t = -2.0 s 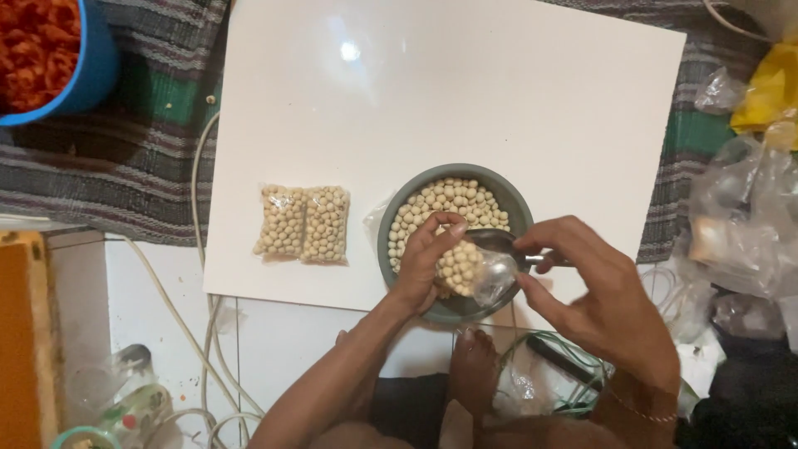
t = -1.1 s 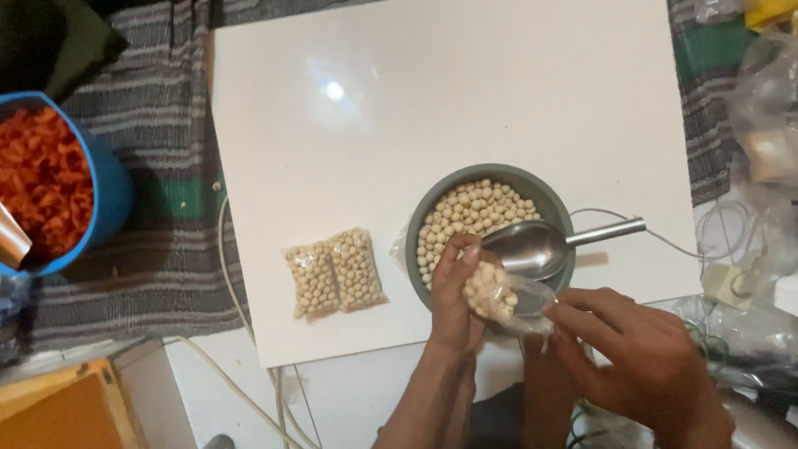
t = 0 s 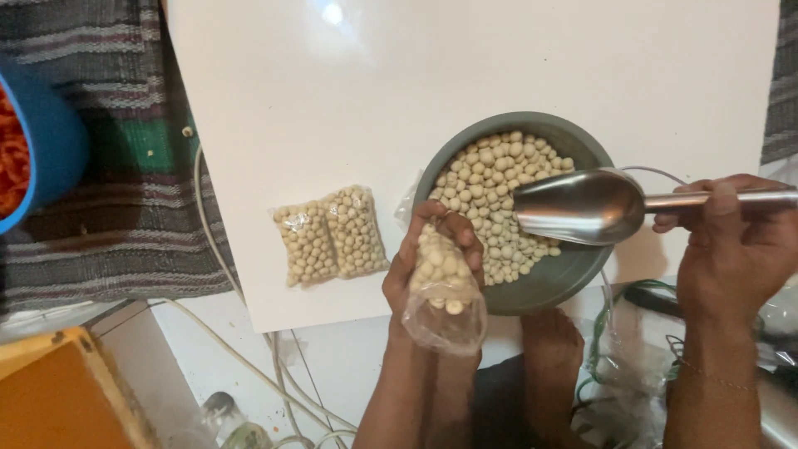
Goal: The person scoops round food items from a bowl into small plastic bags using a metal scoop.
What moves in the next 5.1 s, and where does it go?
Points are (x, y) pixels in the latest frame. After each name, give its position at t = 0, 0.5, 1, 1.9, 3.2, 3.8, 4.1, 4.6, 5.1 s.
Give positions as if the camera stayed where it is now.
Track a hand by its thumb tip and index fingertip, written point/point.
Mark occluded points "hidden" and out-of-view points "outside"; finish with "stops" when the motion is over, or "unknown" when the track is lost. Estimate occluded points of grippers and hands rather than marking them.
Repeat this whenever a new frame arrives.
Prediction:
metal scoop: (617, 206) (588, 211) (593, 225) (544, 254) (603, 242) (513, 244) (507, 246) (535, 237) (630, 257)
open clear plastic bag of round snacks: (443, 289) (464, 293) (437, 291) (442, 274) (447, 265) (438, 261) (437, 263) (438, 260) (447, 261)
left hand: (411, 247)/(440, 215) (410, 286)/(424, 238) (397, 286)/(414, 257) (418, 289)/(414, 246) (407, 272)/(413, 229) (398, 264)/(407, 227) (398, 263)/(407, 227) (397, 264)/(407, 226) (403, 263)/(411, 221)
right hand: (715, 185)/(709, 192) (696, 203)/(689, 210) (696, 221)/(701, 224) (622, 223)/(627, 225) (731, 211)/(680, 230) (590, 214)/(598, 214) (580, 220)/(586, 217) (619, 208)/(616, 211) (711, 221)/(673, 231)

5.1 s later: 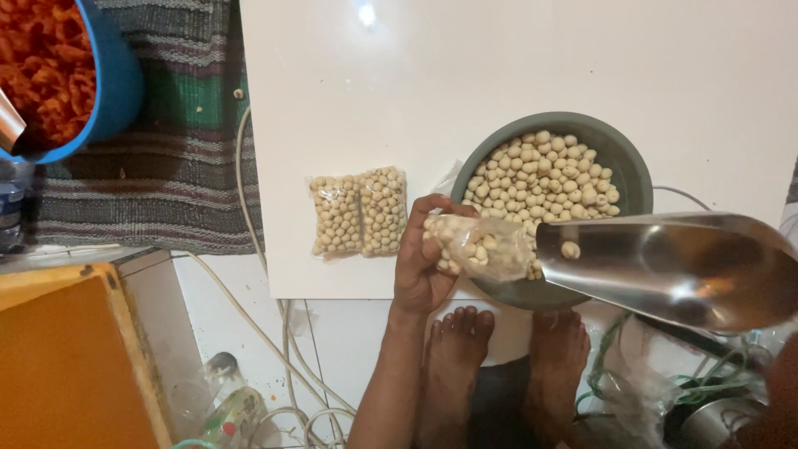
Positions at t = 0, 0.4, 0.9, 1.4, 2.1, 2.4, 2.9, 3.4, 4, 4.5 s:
metal scoop: (698, 271) (674, 233) (570, 233) (582, 232) (576, 222) (572, 217) (611, 225) (683, 279) (553, 252) (551, 242)
open clear plastic bag of round snacks: (478, 246) (472, 246) (466, 245) (468, 246) (468, 246) (466, 239) (443, 237) (465, 267) (401, 287) (410, 286)
left hand: (431, 242)/(444, 199) (428, 243)/(442, 205) (424, 244)/(440, 207) (426, 244)/(441, 208) (426, 242)/(441, 204) (428, 237)/(442, 202) (410, 241)/(420, 205) (423, 252)/(438, 212) (377, 257)/(403, 230) (385, 250)/(411, 227)
right hand: (781, 241)/(731, 247) (770, 238)/(724, 239) (652, 220)/(650, 223) (667, 232)/(679, 227) (661, 218)/(653, 218) (652, 210)/(644, 208) (718, 215)/(705, 213) (796, 352)/outside (607, 265)/(623, 258) (624, 245)/(624, 242)

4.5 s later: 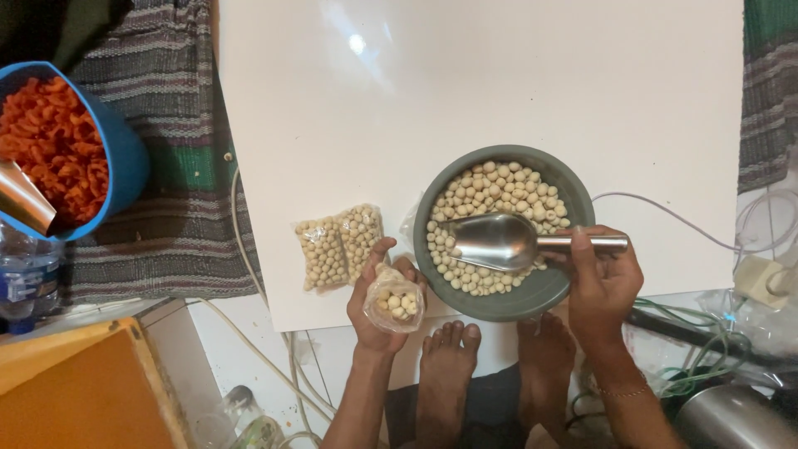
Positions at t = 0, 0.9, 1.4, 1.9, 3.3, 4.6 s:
metal scoop: (517, 242) (505, 256) (507, 258) (500, 258) (551, 236) (501, 240)
open clear plastic bag of round snacks: (394, 298) (394, 303) (395, 303) (394, 302) (405, 278) (387, 288)
left hand: (366, 266)/(389, 242) (369, 265)/(389, 245) (369, 264)/(388, 245) (368, 265)/(386, 245) (374, 246)/(383, 230) (357, 251)/(379, 234)
right hand: (583, 237)/(585, 234) (562, 259)/(573, 251) (564, 273)/(576, 267) (545, 282)/(565, 273) (634, 202)/(647, 192) (539, 236)/(568, 213)

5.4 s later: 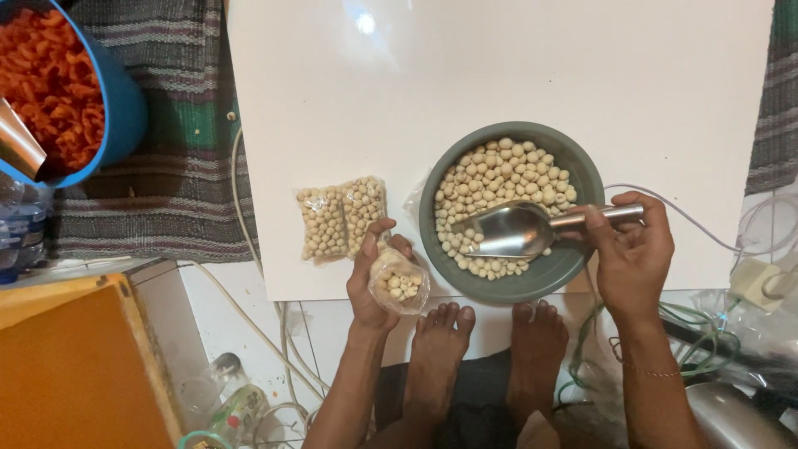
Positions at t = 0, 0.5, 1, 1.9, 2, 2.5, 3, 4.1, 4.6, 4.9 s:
metal scoop: (532, 227) (551, 222) (560, 230) (514, 236) (513, 233) (581, 228) (558, 254) (529, 222) (515, 219) (514, 224)
open clear plastic bag of round snacks: (400, 282) (404, 281) (404, 282) (403, 280) (403, 280) (413, 267) (418, 267) (397, 291) (411, 288) (407, 292)
left hand: (371, 242)/(393, 226) (377, 243)/(397, 226) (375, 244)/(395, 227) (371, 243)/(391, 225) (371, 243)/(391, 224) (384, 232)/(394, 219) (394, 232)/(402, 217) (372, 250)/(393, 209) (390, 248)/(394, 218) (387, 245)/(393, 219)
right hand: (591, 211)/(613, 200) (620, 205)/(639, 199) (618, 247)/(666, 248) (575, 224)/(592, 211) (576, 219)/(592, 206) (671, 200)/(687, 194) (669, 240)/(715, 222) (586, 234)/(621, 226) (581, 207)/(600, 199) (577, 204)/(593, 194)

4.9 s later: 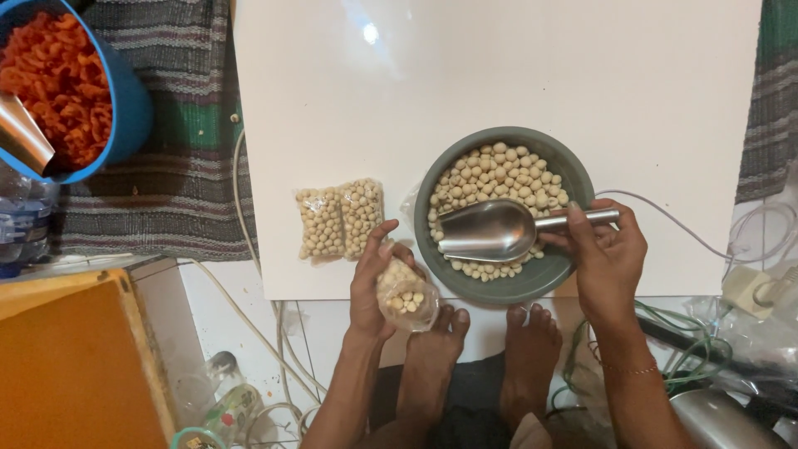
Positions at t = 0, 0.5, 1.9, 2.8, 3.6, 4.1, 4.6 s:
metal scoop: (514, 229) (521, 235) (525, 226) (499, 234) (522, 227) (522, 283) (497, 250)
open clear plastic bag of round snacks: (407, 294) (408, 273) (399, 280) (397, 280) (396, 276) (408, 277) (392, 283)
left hand: (388, 247)/(395, 222) (386, 240)/(390, 226) (379, 242)/(388, 223) (373, 242)/(386, 227) (374, 238)/(388, 228) (386, 240)/(397, 230) (370, 245)/(389, 230)
right hand: (575, 211)/(591, 202) (585, 209)/(595, 198) (586, 200)/(600, 196) (547, 229)/(579, 219) (585, 204)/(599, 197) (595, 287)/(660, 283) (522, 262)/(552, 246)

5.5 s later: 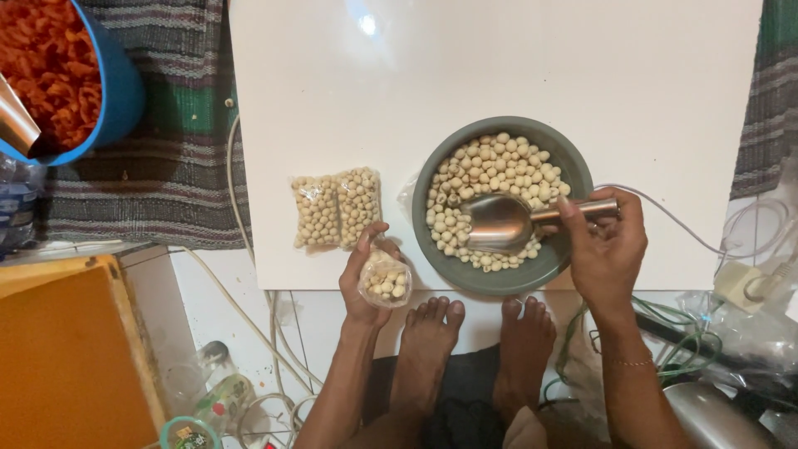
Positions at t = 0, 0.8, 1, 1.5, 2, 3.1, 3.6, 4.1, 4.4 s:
metal scoop: (517, 221) (562, 228) (573, 236) (544, 247) (539, 248) (551, 252) (544, 256) (602, 227) (611, 229)
open clear plastic bag of round snacks: (385, 279) (395, 272) (406, 263) (414, 262) (411, 263) (414, 263) (411, 266) (392, 266) (387, 271)
left hand: (365, 241)/(386, 228) (372, 235)/(388, 225) (383, 227)/(392, 219) (394, 224)/(398, 219) (392, 222)/(398, 219) (392, 223)/(401, 218) (391, 226)/(402, 219) (364, 229)/(384, 219) (358, 234)/(380, 222)
right hand: (565, 205)/(592, 196) (636, 206)/(646, 201) (658, 205)/(676, 201) (629, 214)/(648, 209) (620, 215)/(640, 211) (641, 221)/(664, 216) (634, 226)/(658, 216) (696, 222)/(728, 220) (662, 254)/(720, 258)

